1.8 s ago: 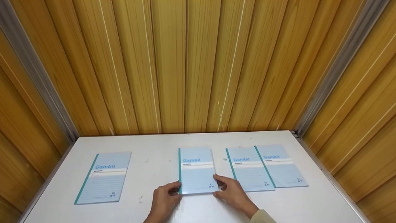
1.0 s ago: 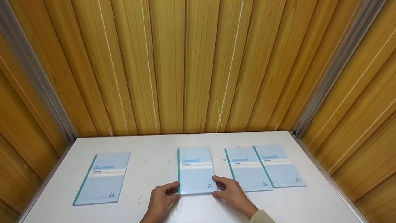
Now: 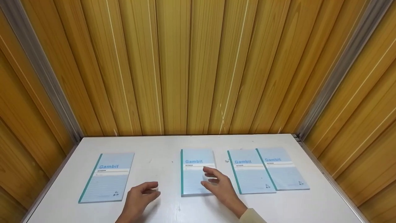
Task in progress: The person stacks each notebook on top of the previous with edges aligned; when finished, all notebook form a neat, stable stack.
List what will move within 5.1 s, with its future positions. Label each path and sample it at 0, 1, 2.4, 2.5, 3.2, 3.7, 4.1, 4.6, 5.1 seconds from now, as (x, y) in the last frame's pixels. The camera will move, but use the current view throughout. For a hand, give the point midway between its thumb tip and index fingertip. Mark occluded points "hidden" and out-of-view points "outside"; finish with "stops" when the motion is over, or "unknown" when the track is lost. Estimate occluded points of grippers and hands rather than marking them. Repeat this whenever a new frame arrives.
left hand: (162, 191) (131, 187) (93, 189) (92, 189) (84, 196) (86, 200) (87, 201) (92, 198) (90, 194)
right hand: (205, 177) (178, 182) (138, 193) (137, 194) (127, 196) (122, 201) (122, 200) (129, 193) (133, 188)

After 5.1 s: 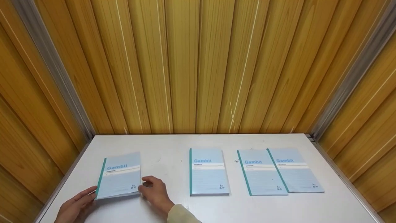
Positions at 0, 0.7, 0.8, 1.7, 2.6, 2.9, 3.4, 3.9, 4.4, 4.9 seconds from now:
light blue Gambit notebook: (119, 176) (124, 177) (126, 177) (146, 172) (173, 166) (182, 166) (193, 167) (204, 167) (209, 168) (208, 169)
left hand: (101, 191) (108, 195) (110, 195) (131, 191) (157, 186) (166, 186) (179, 186) (190, 186) (195, 187) (195, 190)
right hand: (142, 186) (147, 188) (149, 187) (169, 183) (195, 180) (203, 180) (215, 181) (226, 182) (230, 184) (231, 185)

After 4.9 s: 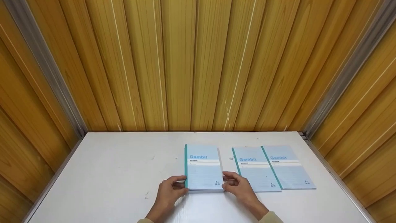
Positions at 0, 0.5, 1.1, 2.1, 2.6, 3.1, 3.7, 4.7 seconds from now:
left hand: (190, 187) (190, 188) (190, 189) (190, 188) (195, 176) (212, 172) (236, 173) (254, 185)
right hand: (225, 182) (222, 185) (222, 185) (224, 186) (237, 175) (252, 168) (267, 169) (275, 179)

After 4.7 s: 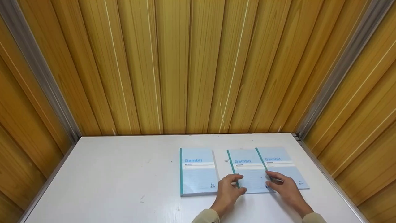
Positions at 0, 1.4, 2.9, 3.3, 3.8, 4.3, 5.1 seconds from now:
light blue Gambit notebook: (250, 170) (249, 171) (246, 171) (245, 169) (237, 164) (224, 159) (204, 160)
left hand: (249, 186) (245, 191) (241, 183) (237, 180) (227, 176) (212, 173) (193, 177)
right hand: (269, 180) (267, 187) (268, 182) (266, 180) (261, 172) (247, 171) (226, 173)

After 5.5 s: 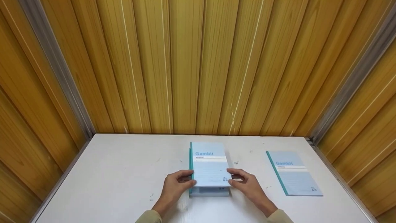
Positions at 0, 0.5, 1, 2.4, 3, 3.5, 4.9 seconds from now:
left hand: (198, 179) (195, 184) (194, 186) (195, 190) (195, 190) (196, 190) (225, 184)
right hand: (231, 177) (228, 181) (227, 184) (227, 190) (228, 189) (228, 190) (259, 180)

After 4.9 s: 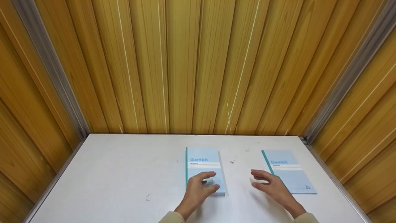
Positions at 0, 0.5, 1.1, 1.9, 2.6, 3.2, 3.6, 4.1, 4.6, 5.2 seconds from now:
left hand: (221, 183) (235, 186) (246, 187) (263, 189) (269, 187) (275, 190) (280, 192) (281, 193) (278, 190) (277, 187)
right hand: (255, 179) (268, 180) (279, 180) (297, 181) (307, 183) (311, 187) (312, 189) (310, 191) (308, 192) (305, 193)

